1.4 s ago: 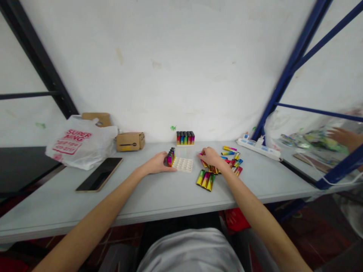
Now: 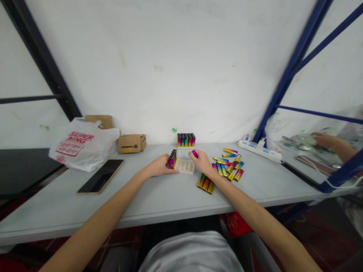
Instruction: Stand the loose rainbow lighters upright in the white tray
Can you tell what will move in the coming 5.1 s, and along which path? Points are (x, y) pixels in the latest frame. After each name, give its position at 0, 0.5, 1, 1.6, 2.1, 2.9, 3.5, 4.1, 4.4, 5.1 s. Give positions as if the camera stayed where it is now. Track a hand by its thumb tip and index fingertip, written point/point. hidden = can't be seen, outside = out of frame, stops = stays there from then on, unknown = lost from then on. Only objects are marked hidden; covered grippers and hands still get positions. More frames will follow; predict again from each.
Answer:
magenta rainbow lighter: (195, 154) (189, 157) (185, 158) (181, 156) stops
blue rainbow lighter: hidden hidden hidden hidden (212, 148) (197, 156) (195, 156) (194, 157) (190, 158) (182, 160)
right hand: (190, 152)/(194, 159) (185, 154)/(189, 160) (183, 158)/(185, 159) (211, 150)/(209, 149) (210, 149)/(210, 149) (191, 151)/(195, 158) stops

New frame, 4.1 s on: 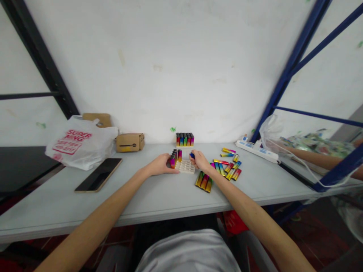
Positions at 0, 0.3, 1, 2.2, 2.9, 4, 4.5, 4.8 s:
blue rainbow lighter: (192, 156) (189, 157) (180, 159) (180, 156) stops
pile of rainbow lighters: (224, 168) (224, 168) (224, 168) (224, 168) (221, 169) (216, 170) (211, 168) (212, 164)

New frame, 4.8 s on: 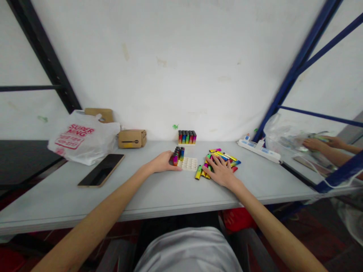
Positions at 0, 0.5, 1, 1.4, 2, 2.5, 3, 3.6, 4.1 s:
magenta rainbow lighter: hidden (213, 149) (201, 144) (199, 149) (193, 154) (192, 154) (187, 155) (183, 157) (182, 154)
right hand: (204, 169)/(206, 159) (213, 151)/(211, 151) (198, 143)/(199, 144) (196, 144)/(195, 152) (192, 147)/(195, 157) (192, 145)/(190, 157) (187, 152)/(186, 153) (184, 154)/(185, 156) (180, 159)/(184, 160)

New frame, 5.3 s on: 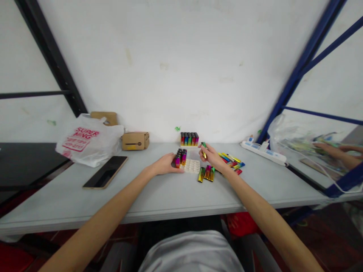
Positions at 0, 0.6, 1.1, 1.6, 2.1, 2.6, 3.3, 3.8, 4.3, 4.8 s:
green rainbow lighter: (204, 150) (201, 154) (200, 154) (192, 159) (185, 162) stops
red rainbow lighter: hidden hidden hidden hidden hidden hidden (216, 156) (209, 146) (203, 155) (203, 153)
right hand: (201, 146)/(199, 149) (195, 150)/(201, 159) (194, 152)/(199, 158) (190, 155)/(195, 161) (184, 161)/(188, 164) (184, 160)/(189, 164) (215, 156)/(215, 157) (210, 146)/(207, 146) (199, 153)/(200, 153) (198, 153)/(201, 155)

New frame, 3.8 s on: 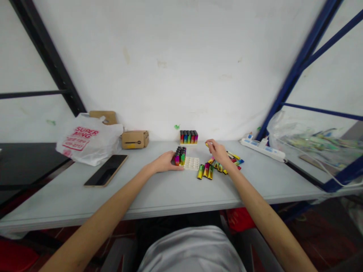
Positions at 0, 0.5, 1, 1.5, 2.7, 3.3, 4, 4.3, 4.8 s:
red rainbow lighter: (209, 144) (203, 153) (202, 150) (198, 151) hidden (192, 154) (185, 160) stops
right hand: (209, 143)/(206, 144) (198, 151)/(200, 150) (198, 150)/(200, 153) (194, 153)/(202, 158) unknown

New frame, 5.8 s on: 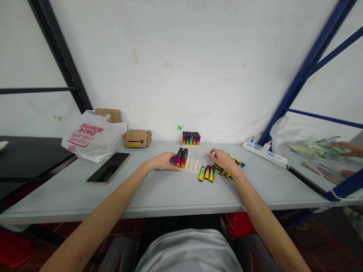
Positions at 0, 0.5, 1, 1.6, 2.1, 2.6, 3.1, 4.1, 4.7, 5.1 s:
magenta rainbow lighter: (213, 159) (211, 157) (207, 148) (203, 152) (198, 153) (190, 157) stops
right hand: (208, 154)/(210, 154) (208, 158)/(212, 155) (204, 147)/(203, 150) (199, 155)/(203, 161) (196, 151)/(197, 157) (188, 156)/(192, 159) (200, 152)/(200, 156) (215, 156)/(218, 154) (215, 156)/(216, 155) (210, 164)/(212, 160)

